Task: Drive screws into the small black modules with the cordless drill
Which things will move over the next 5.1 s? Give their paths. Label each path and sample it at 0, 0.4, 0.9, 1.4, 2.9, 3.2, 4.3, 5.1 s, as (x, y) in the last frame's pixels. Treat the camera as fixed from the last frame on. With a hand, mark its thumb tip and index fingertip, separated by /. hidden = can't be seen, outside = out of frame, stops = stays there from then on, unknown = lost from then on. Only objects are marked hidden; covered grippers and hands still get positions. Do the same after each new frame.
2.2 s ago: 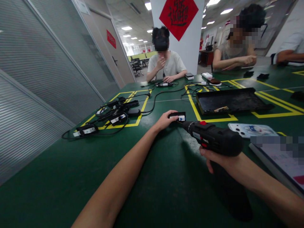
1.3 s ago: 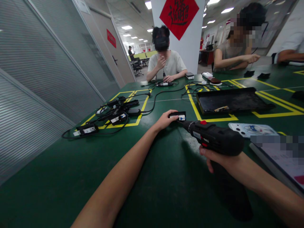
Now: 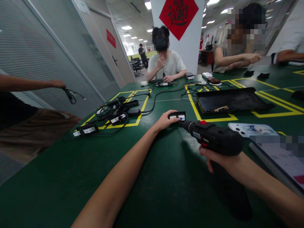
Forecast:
right hand: (203, 148)/(197, 138) (203, 148)/(197, 137) (204, 149)/(197, 136) (203, 148)/(197, 137) (203, 148)/(198, 134) (203, 148)/(198, 135) (203, 149)/(196, 141) (202, 149)/(201, 156)

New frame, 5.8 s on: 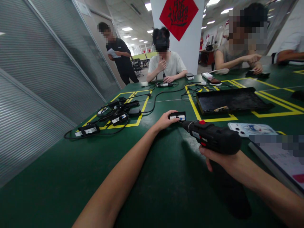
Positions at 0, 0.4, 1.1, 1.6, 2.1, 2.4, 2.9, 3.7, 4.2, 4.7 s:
right hand: (203, 148)/(196, 142) (203, 148)/(197, 135) (203, 148)/(197, 135) (203, 149)/(197, 134) (203, 149)/(198, 135) (203, 148)/(199, 134) (201, 149)/(196, 138) (203, 148)/(198, 135) (202, 148)/(199, 131) (202, 149)/(197, 134)

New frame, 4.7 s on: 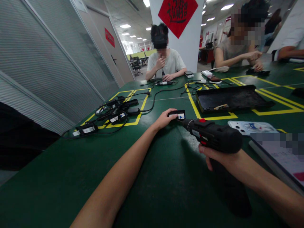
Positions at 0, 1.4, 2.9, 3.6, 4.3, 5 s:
black and red cordless drill: (214, 137) (214, 137) (214, 137) (214, 136) (211, 138) (188, 157)
right hand: (202, 147)/(197, 133) (203, 147)/(198, 132) (203, 147)/(197, 135) (202, 147)/(198, 131) (199, 148)/(199, 154) (192, 171)/(189, 138)

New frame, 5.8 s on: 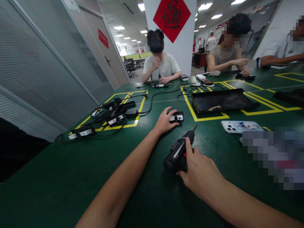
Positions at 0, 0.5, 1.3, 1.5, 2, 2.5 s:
small black clip: (176, 118) (175, 117) (134, 131) (122, 133) (115, 138) (113, 141)
left hand: (178, 124)/(177, 111) (178, 122)/(178, 115) (135, 129)/(136, 126) (123, 132)/(123, 129) (117, 141)/(121, 133) (176, 122)/(177, 116)
right hand: (181, 169)/(187, 138) (181, 130)/(187, 117) (184, 123)/(187, 120) (185, 124)/(187, 121) (185, 124)/(187, 121) (176, 119)/(177, 115)

